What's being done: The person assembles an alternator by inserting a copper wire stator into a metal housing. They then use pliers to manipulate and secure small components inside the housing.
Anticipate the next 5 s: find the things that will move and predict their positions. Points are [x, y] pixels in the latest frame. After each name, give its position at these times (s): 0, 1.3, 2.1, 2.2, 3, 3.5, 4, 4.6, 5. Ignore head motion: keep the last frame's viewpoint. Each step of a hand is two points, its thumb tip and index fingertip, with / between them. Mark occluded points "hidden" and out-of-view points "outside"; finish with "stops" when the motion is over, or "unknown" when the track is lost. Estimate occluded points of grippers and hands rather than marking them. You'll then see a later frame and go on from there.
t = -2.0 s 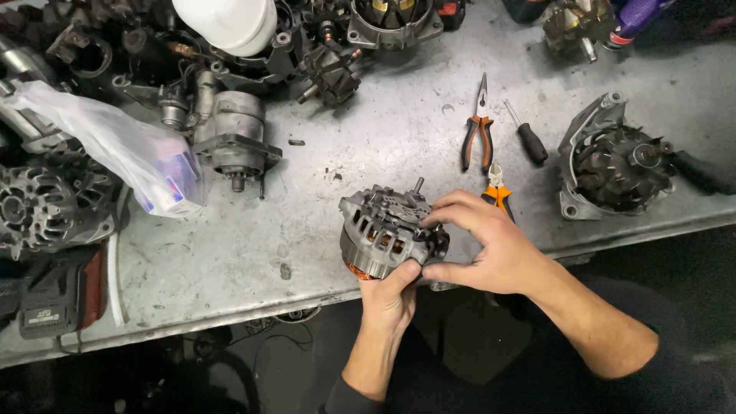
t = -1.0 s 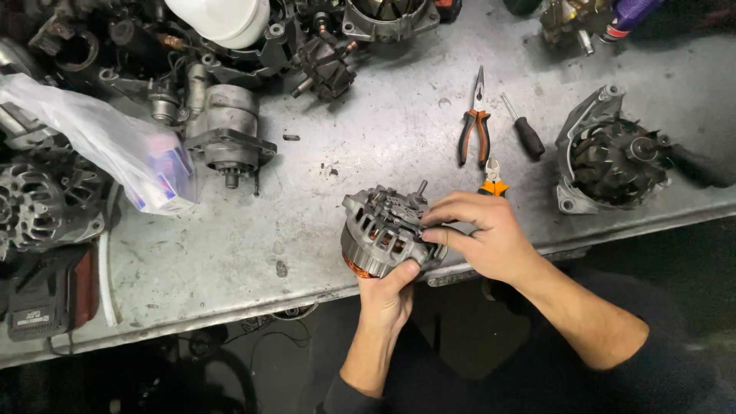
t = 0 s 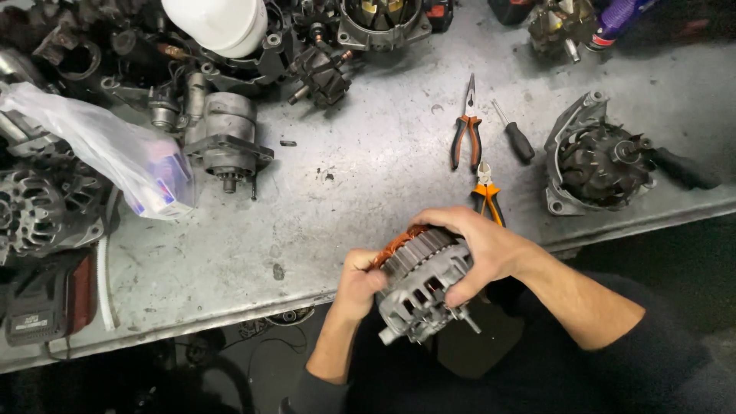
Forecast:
alternator housing with copper stator: [423, 284] [420, 289] [412, 156] [414, 154] [403, 172] [396, 206] [412, 235] [403, 263] [410, 237]
left hand: [390, 305]/[395, 290] [377, 213]/[391, 218] [356, 165]/[381, 146] [358, 170]/[382, 150] [314, 177]/[377, 156] [338, 211]/[367, 193] [375, 232]/[386, 252] [387, 227]/[368, 259] [374, 169]/[377, 203]
right hand: [453, 314]/[406, 241] [454, 243]/[413, 231] [494, 138]/[446, 135] [491, 140]/[443, 135] [481, 156]/[448, 148] [407, 270]/[414, 152] [421, 289]/[424, 169] [440, 287]/[407, 175] [435, 222]/[401, 181]

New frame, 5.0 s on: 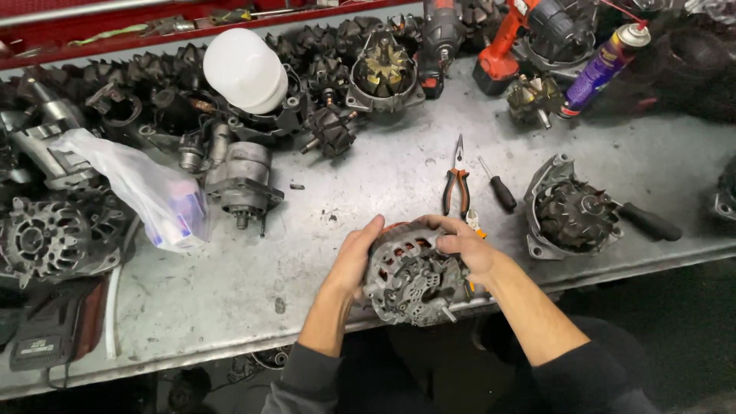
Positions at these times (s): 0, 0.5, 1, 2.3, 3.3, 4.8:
alternator housing with copper stator: [414, 276] [408, 250] [428, 252] [414, 268] [399, 251] [419, 262]
left hand: [382, 216]/[384, 246] [359, 216]/[388, 209] [371, 238]/[395, 236] [354, 264]/[373, 226] [353, 236]/[373, 239] [368, 259]/[382, 233]
right hand: [436, 263]/[405, 227] [427, 254]/[421, 216] [477, 234]/[438, 207] [434, 299]/[432, 219] [431, 218]/[416, 246] [459, 217]/[437, 221]

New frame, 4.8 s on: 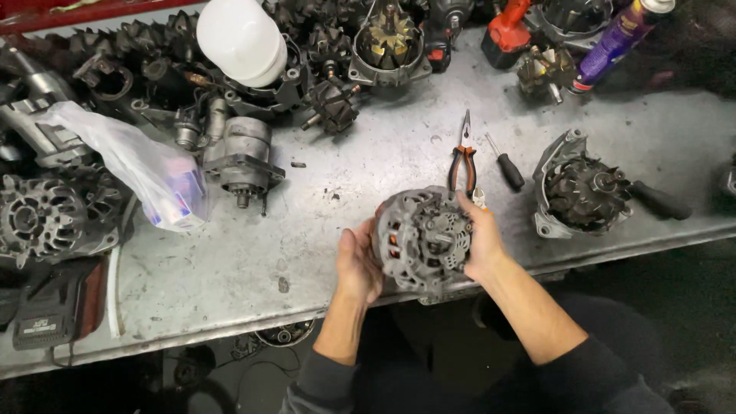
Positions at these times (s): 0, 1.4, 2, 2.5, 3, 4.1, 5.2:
alternator housing with copper stator: [423, 239] [399, 200] [381, 226] [382, 225] [390, 241] [407, 216] [415, 216]
large black-handled screwdriver: [650, 195] [642, 195] [636, 168] [618, 167] hidden [435, 275] [548, 229]
left hand: [372, 235]/[386, 209] [354, 208]/[375, 188] [341, 238]/[360, 219] [350, 238]/[345, 230] [400, 287]/[367, 207] [411, 264]/[367, 202] [426, 273]/[412, 188]
right hand: [465, 194]/[442, 198] [656, 186]/[675, 167] [632, 165]/[645, 174] [625, 161]/[637, 175] [719, 142]/[712, 144] [456, 300]/[450, 318] [560, 257]/[538, 290]

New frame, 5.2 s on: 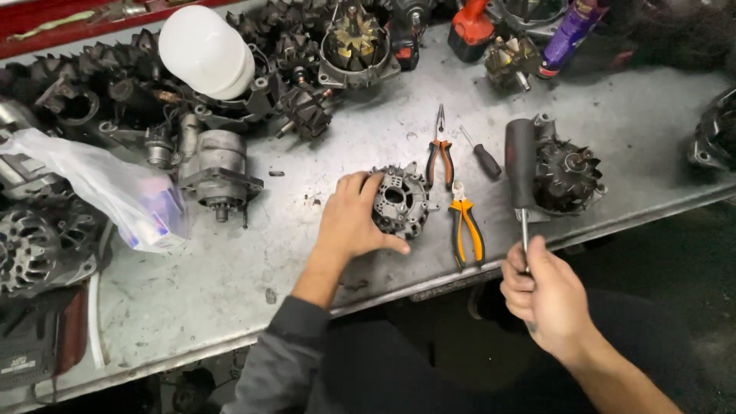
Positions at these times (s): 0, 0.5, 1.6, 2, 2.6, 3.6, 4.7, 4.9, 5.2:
alternator housing with copper stator: [393, 202] [399, 213] [416, 152] [418, 154] [392, 196] [393, 199] [391, 194] [389, 195] [385, 193]
large black-handled screwdriver: [522, 201] [495, 202] [481, 158] [514, 149] [479, 155] [375, 151] stops
orange and black needle-nose pliers: [440, 145] [440, 145] [440, 145] [440, 145] [440, 145] [440, 145] [451, 125] [451, 124] [457, 124]
left hand: [408, 259]/[388, 175] [426, 258]/[382, 192] [439, 195]/[410, 131] [438, 194]/[409, 133] [426, 234]/[380, 179] [426, 236]/[381, 179] [423, 229]/[376, 176] [419, 230]/[374, 173] [419, 236]/[380, 170]
right hand: [536, 228]/[517, 263] [500, 233]/[482, 261] [482, 201]/[477, 233] [502, 197]/[482, 218] [494, 201]/[498, 176] [439, 185]/[441, 179] [449, 145]/[463, 119] [457, 150]/[464, 120] [466, 135]/[469, 130]

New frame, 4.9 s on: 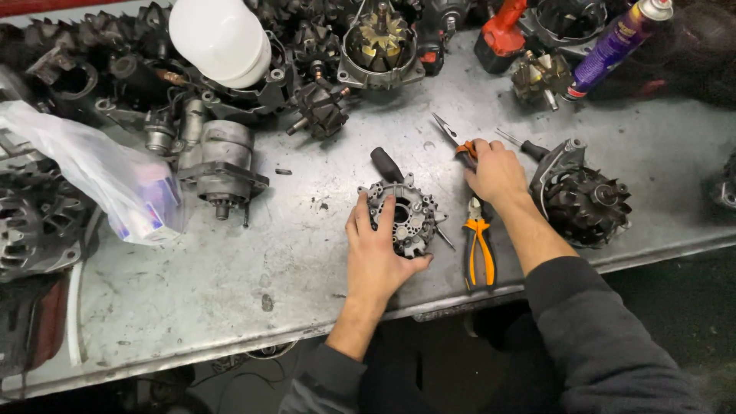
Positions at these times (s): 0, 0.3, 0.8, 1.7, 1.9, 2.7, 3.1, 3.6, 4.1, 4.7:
orange and black needle-nose pliers: [463, 148] [471, 150] [475, 258] [441, 300] [440, 297] [435, 292] [432, 290] [447, 285] [458, 281] [448, 298]
left hand: [427, 258]/[386, 196] [427, 265]/[392, 193] [408, 274]/[405, 203] [412, 253]/[379, 192] [409, 254]/[380, 192] [417, 245]/[382, 193] [422, 237]/[380, 191] [418, 244]/[381, 190] [427, 243]/[384, 188] [417, 254]/[392, 191]
right hand: [467, 174]/[477, 145] [479, 162]/[481, 156] [480, 271]/[477, 246] [449, 304]/[434, 305] [446, 303]/[434, 304] [440, 298]/[430, 300] [430, 297]/[426, 299] [445, 294]/[439, 280] [454, 295]/[445, 270] [453, 312]/[439, 299]

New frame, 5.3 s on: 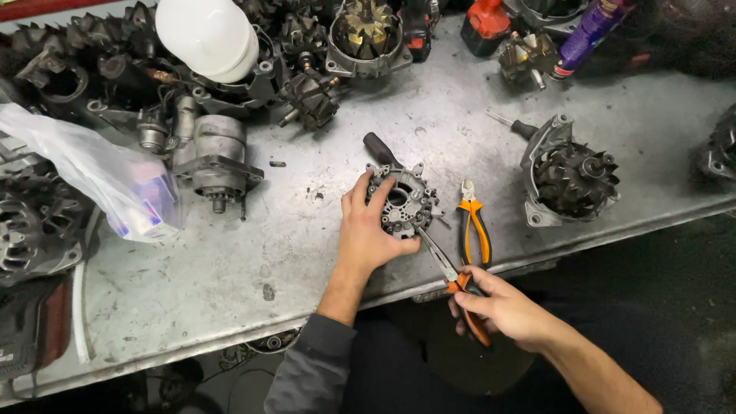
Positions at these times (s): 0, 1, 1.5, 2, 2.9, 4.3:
orange and black needle-nose pliers: [457, 282] [463, 264] [466, 270] [476, 242] [482, 222] [465, 237]
left hand: [415, 243]/[393, 178] [421, 224]/[396, 181] [399, 256]/[386, 189] [421, 248]/[396, 191] stops
right hand: [459, 296]/[451, 289] [473, 281]/[472, 273] [466, 283]/[459, 271] [502, 259]/[476, 236] [491, 239]/[478, 209] [485, 237]/[473, 220]

